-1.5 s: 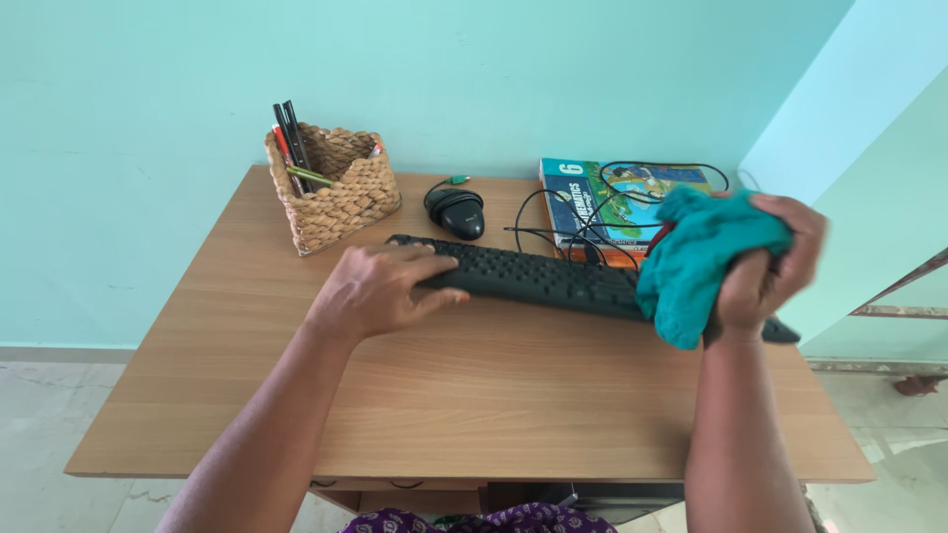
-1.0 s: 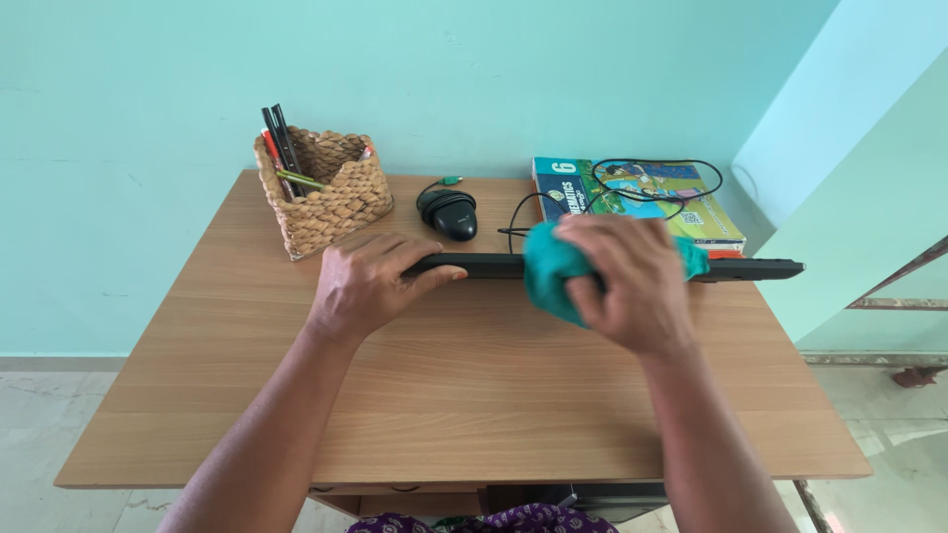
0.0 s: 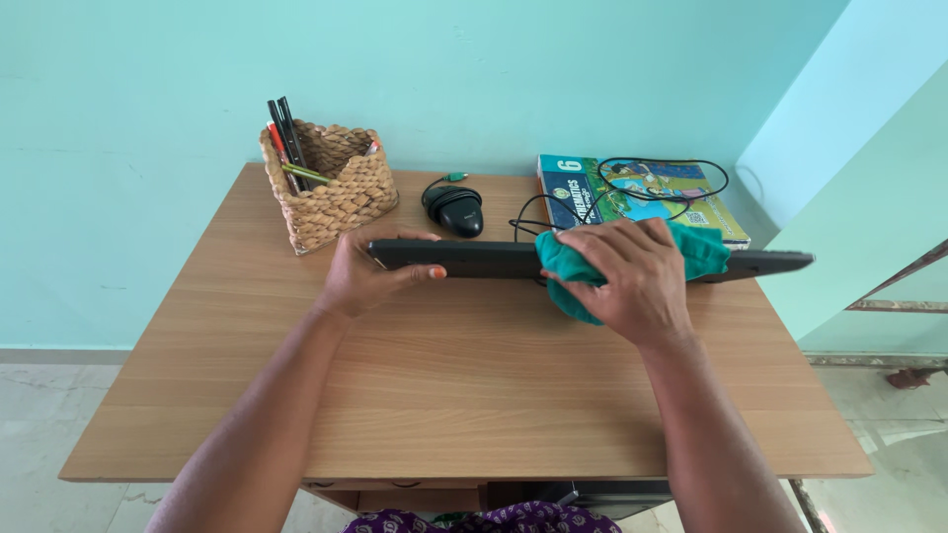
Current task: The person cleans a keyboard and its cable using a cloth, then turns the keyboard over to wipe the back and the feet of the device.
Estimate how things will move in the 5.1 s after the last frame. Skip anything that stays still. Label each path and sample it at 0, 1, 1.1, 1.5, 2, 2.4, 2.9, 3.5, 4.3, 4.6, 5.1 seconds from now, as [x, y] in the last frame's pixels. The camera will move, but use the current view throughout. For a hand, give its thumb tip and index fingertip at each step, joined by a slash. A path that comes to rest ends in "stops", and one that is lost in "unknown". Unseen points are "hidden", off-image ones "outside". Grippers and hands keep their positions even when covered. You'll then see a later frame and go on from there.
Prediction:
black keyboard: [590, 261] [571, 240] [566, 242] [564, 235] [563, 241] [565, 234] [578, 239] [578, 240] [571, 231] [579, 231] [570, 227]
teal cloth: [622, 264] [566, 234] [610, 231] [720, 210] [593, 230] [693, 215] [503, 254] [468, 241] [448, 279] [470, 258] [461, 263]
left hand: [441, 273]/[436, 243] [435, 241]/[433, 212] [436, 241]/[434, 211] [428, 245]/[423, 210] [433, 248]/[427, 216] [435, 243]/[430, 212] [376, 204]/[434, 208] [363, 209]/[413, 207] [378, 188]/[434, 193] [381, 191]/[429, 194] [375, 188]/[426, 189]
right hand: [554, 276]/[558, 238] [511, 235]/[512, 184] [553, 229]/[560, 189] [723, 174]/[736, 146] [533, 228]/[545, 184] [677, 178]/[697, 156] [473, 284]/[435, 254] [436, 276]/[392, 242] [437, 326]/[397, 321] [449, 294]/[407, 283] [450, 293]/[399, 297]

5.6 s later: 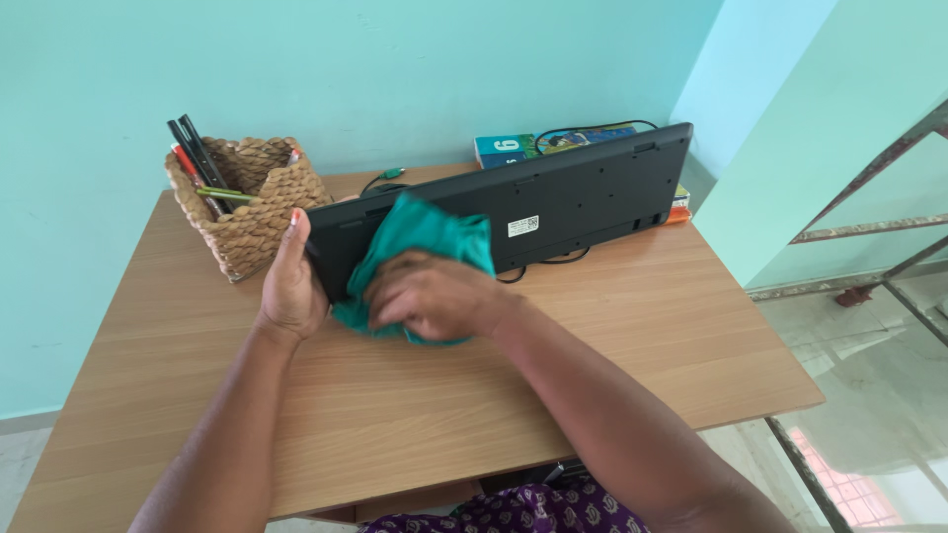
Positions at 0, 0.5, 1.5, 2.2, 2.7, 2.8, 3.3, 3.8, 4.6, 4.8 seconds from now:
teal cloth: [416, 262] [395, 275] [424, 264] [464, 245] [472, 226] [459, 233] [454, 239] [455, 237] [433, 252] [424, 255]
left hand: [298, 211]/[351, 203] [293, 215]/[349, 204] [296, 214]/[355, 204] [331, 222]/[355, 205] [329, 220]/[351, 227] [332, 226]/[349, 231] [338, 230]/[354, 225] [344, 233]/[359, 227] [329, 227]/[344, 252] [330, 230]/[355, 239]
right hand: [407, 325]/[377, 335] [378, 299]/[324, 298] [416, 274]/[373, 256] [456, 249]/[433, 234] [463, 228]/[430, 194] [437, 244]/[415, 192] [397, 255]/[388, 197] [423, 248]/[405, 230] [394, 264]/[374, 240] [376, 273]/[351, 245]

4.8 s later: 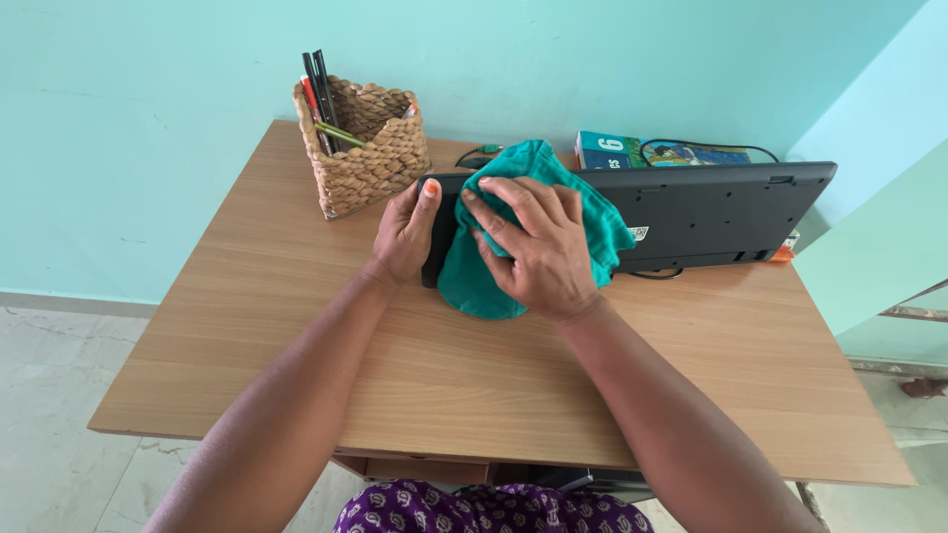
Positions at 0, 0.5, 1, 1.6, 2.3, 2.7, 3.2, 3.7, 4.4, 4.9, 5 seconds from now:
black keyboard: [621, 221] [620, 220] [613, 217] [604, 213] [614, 218] [590, 209] [580, 209] [579, 208] stops
teal cloth: [530, 227] [521, 226] [601, 235] [565, 225] [745, 210] [725, 216] [714, 214] [700, 207] [725, 210] [707, 200] [671, 200]
left hand: [433, 184]/[451, 199] [431, 185]/[455, 188] [445, 184]/[446, 198] [467, 203]/[449, 164] [474, 215]/[450, 185] [453, 189]/[424, 164] [459, 179]/[403, 152] [461, 188]/[412, 163] [460, 187]/[410, 153] [455, 183]/[408, 153] [456, 185]/[404, 145]
right hand: [477, 234]/[463, 201] [477, 225]/[464, 201] [590, 184]/[586, 153] [522, 190]/[536, 148] [822, 164]/[854, 150] [757, 171]/[829, 143] [741, 164]/[805, 138] [756, 155]/[796, 132] [810, 197]/[817, 195] [707, 152]/[729, 138] [650, 159]/[660, 131]

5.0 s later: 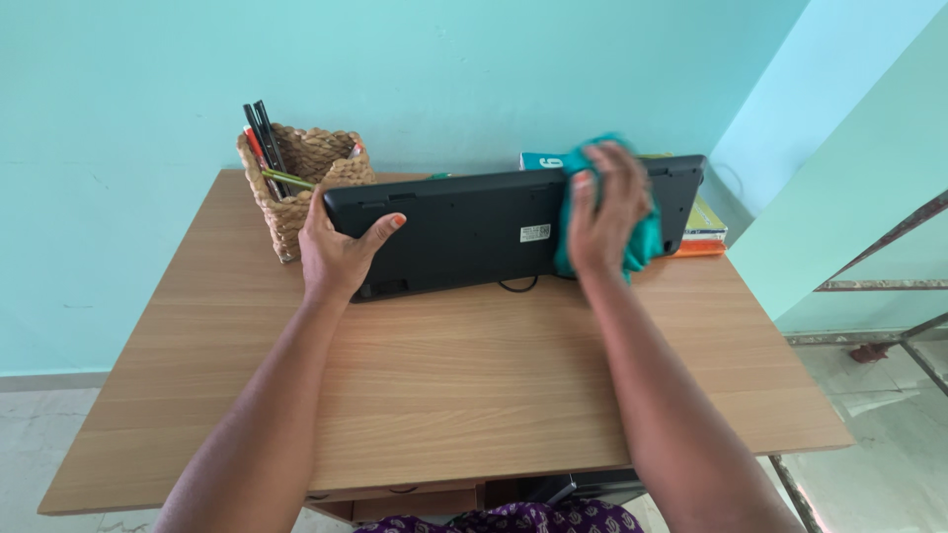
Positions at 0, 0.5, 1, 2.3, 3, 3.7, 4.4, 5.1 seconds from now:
teal cloth: [607, 212] [501, 226] [660, 224] [622, 308] [646, 297] [654, 304] [642, 306] [644, 305]
right hand: [583, 176]/[590, 149] [489, 250]/[451, 240] [692, 207]/[687, 172] [672, 267]/[685, 277] [729, 235]/[729, 238] [682, 256]/[682, 248] [673, 251]/[685, 244] [676, 248]/[691, 244]

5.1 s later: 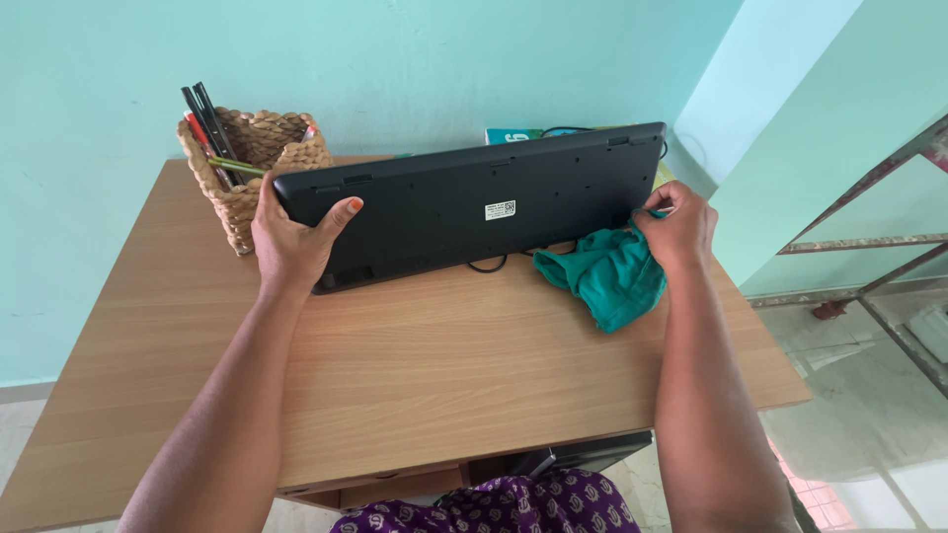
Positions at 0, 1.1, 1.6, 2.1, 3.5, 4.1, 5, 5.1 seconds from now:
right hand: [638, 217]/[651, 212] [633, 227]/[636, 219] [638, 216]/[657, 201] [634, 224]/[653, 209] [630, 234]/[645, 217] [624, 221]/[648, 219] [614, 230]/[631, 223] [612, 230]/[629, 223]

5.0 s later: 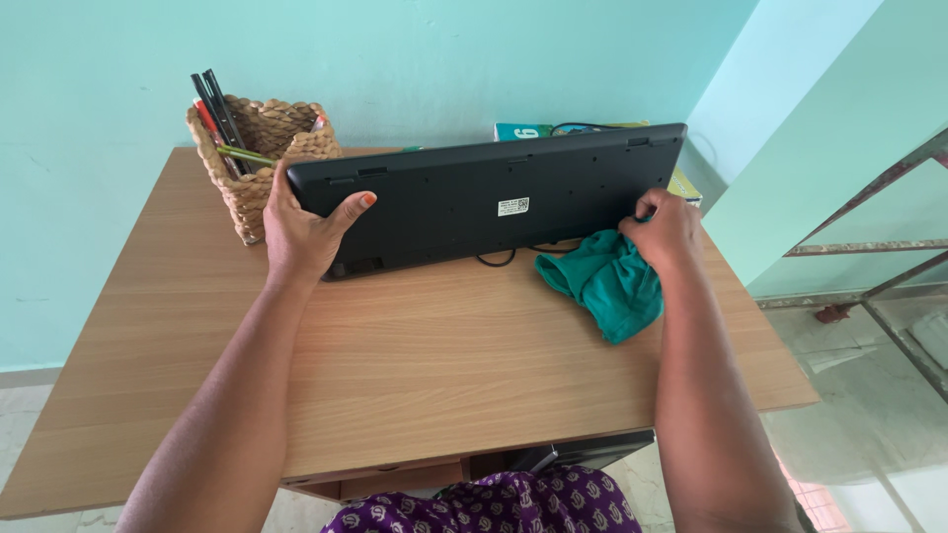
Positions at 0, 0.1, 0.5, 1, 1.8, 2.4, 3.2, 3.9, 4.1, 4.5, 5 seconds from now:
teal cloth: [610, 281] [610, 282] [610, 279] [608, 277] [632, 269] [596, 280] [466, 326] [456, 335] [455, 333] [442, 343] [439, 345]
left hand: [375, 198]/[316, 161] [377, 198]/[312, 159] [374, 197]/[314, 159] [374, 198]/[319, 163] [376, 196]/[313, 159] [348, 185]/[331, 160] [343, 181]/[336, 146] [352, 178]/[349, 151] stops
right hand: [623, 228]/[641, 221] [622, 228]/[640, 221] [630, 220]/[656, 220] [631, 219]/[650, 209] [662, 213]/[676, 207] [611, 222]/[618, 215] [415, 254]/[387, 256] [402, 270]/[398, 261] [405, 268]/[402, 258] [399, 269]/[392, 258] [403, 271]/[384, 249]

